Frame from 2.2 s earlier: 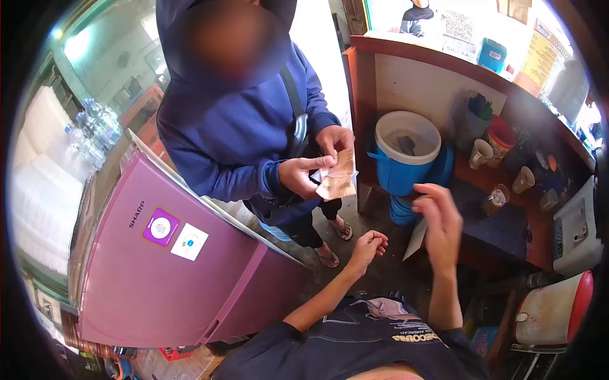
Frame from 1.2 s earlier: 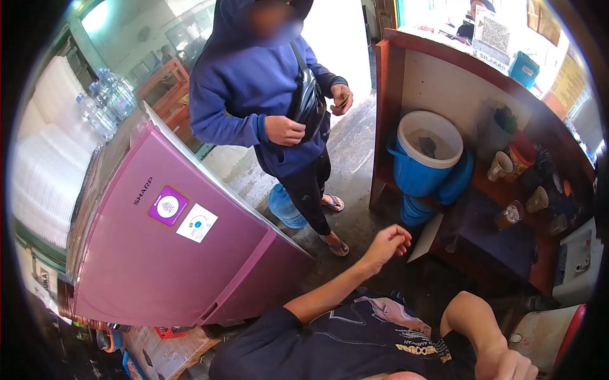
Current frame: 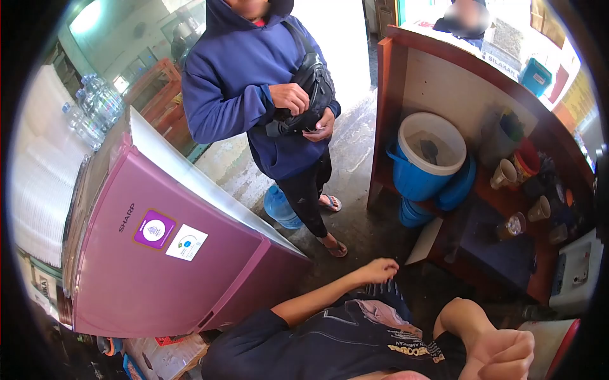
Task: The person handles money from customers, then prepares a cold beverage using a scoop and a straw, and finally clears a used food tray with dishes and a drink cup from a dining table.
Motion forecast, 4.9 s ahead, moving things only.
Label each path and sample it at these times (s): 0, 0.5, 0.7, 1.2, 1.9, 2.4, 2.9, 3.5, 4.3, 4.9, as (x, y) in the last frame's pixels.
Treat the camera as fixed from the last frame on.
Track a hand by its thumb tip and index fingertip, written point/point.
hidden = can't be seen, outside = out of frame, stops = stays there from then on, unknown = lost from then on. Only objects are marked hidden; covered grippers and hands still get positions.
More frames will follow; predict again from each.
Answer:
left hand: (395, 271)/(398, 270) (403, 232)/(401, 231) (411, 212)/(409, 212) (410, 51)/(388, 36) (404, 28)/(407, 28) (399, 26)/(401, 27) (405, 28)/(406, 30) (399, 24)/(401, 29) stops
right hand: outside (573, 226)/(578, 233) (568, 163)/(573, 165) (501, 101)/(514, 90) (492, 66)/(498, 69) (452, 60)/(448, 55) (414, 57)/(404, 52) (489, 47)/(481, 49) (504, 46)/(494, 48) (487, 49)/(488, 54)

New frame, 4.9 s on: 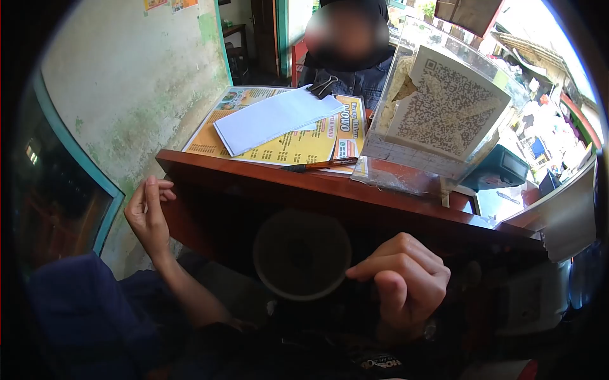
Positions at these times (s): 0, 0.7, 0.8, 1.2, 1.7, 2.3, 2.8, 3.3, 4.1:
left hand: (149, 179)/(166, 185) (159, 144)/(164, 141) (167, 147)/(171, 142) (177, 155)/(179, 150) (174, 165)/(174, 152) (166, 169)/(172, 147) (135, 219)/(170, 200) (166, 229)/(206, 212) (154, 231)/(194, 217)
right hand: (359, 275)/(363, 269) (371, 211)/(371, 194) (370, 208)/(371, 189) (368, 208)/(363, 195) (369, 209)/(364, 197) (368, 210)/(361, 196) (372, 211)/(364, 197) (373, 209)/(365, 200) (375, 215)/(370, 203)

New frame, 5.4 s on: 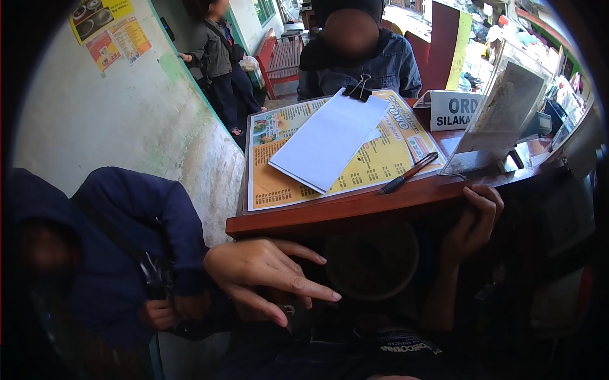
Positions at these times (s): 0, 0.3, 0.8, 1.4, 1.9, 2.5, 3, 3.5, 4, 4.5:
small blue and white packet: (485, 293) (485, 293) (485, 293) (485, 293) (485, 293) (485, 293) (485, 293) (484, 293) (505, 291) (504, 285)
left hand: (280, 327)/(330, 294) (283, 322)/(334, 286) (281, 327)/(333, 286) (285, 324)/(336, 287) (364, 319)/(396, 265) (387, 301)/(399, 280) (384, 310)/(403, 291) (379, 320)/(389, 307) (379, 312)/(385, 300) (378, 318)/(388, 305)
right hand: (475, 200)/(469, 191) (475, 199)/(468, 191) (473, 200)/(468, 190) (472, 202)/(469, 192) (475, 202)/(470, 191) (465, 211)/(467, 198) (521, 278)/(526, 267) (487, 296)/(495, 289) (505, 296)/(507, 295) (501, 282)/(503, 287)

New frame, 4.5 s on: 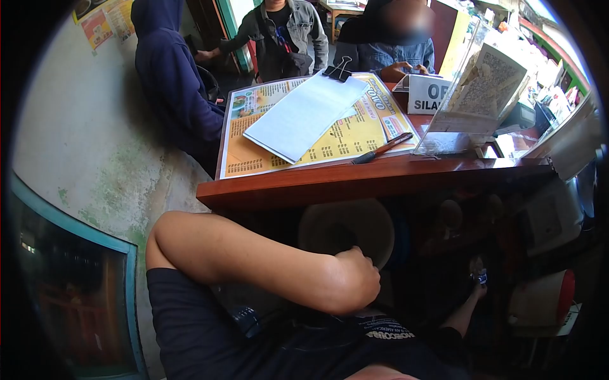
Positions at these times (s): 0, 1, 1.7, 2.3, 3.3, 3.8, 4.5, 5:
left hand: (347, 295)/(357, 283) (354, 307)/(362, 297) (351, 326)/(348, 319) (383, 340)/(392, 330) (410, 351)/(411, 340) (394, 339)/(402, 333) (377, 339)/(379, 332) (339, 325)/(341, 324)
right hand: (479, 275)/(481, 281) (471, 293)/(476, 290) stops

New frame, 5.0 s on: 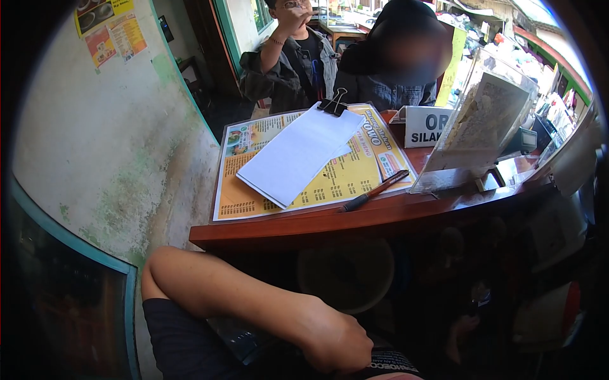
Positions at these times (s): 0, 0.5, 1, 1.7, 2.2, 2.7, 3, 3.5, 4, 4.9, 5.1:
folded blue banknote: (299, 9) (299, 9) (299, 9) (299, 9) (299, 9) (302, 132) (302, 131) (401, 287) outside hidden hidden
left hand: (330, 363)/(332, 361) (332, 359)/(334, 365) (378, 355)/(388, 357) (362, 330)/(375, 324) (358, 366)/(364, 360) outside outside outside outside unknown
right hand: (470, 317)/(478, 313) (470, 317)/(479, 313) (470, 317)/(479, 313) (470, 316)/(479, 312) (532, 332)/(542, 311) (286, 154)/(307, 134) (298, 155)/(307, 137) (410, 370)/(425, 356) outside unknown

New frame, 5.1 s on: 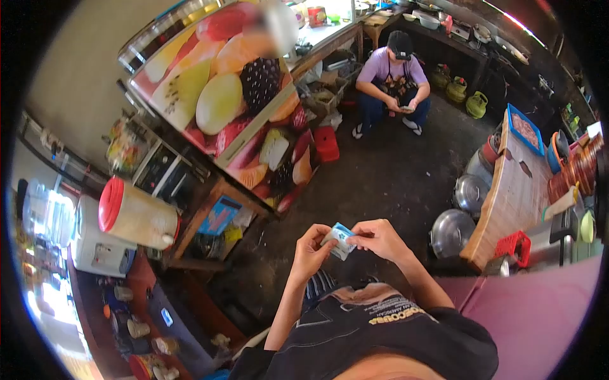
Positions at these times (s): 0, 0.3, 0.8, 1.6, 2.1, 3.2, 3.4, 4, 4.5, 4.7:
folded blue banknote: (341, 239) (341, 133) (328, 25) outside hidden hidden hidden hidden hidden hidden
left hand: (336, 239)/(332, 235) (330, 150)/(333, 149) (325, 46)/(323, 44) outside outside stops
right hand: (350, 241)/(352, 240) (344, 147)/(353, 150) (331, 41)/(337, 42) outside outside outside outside outside outside outside

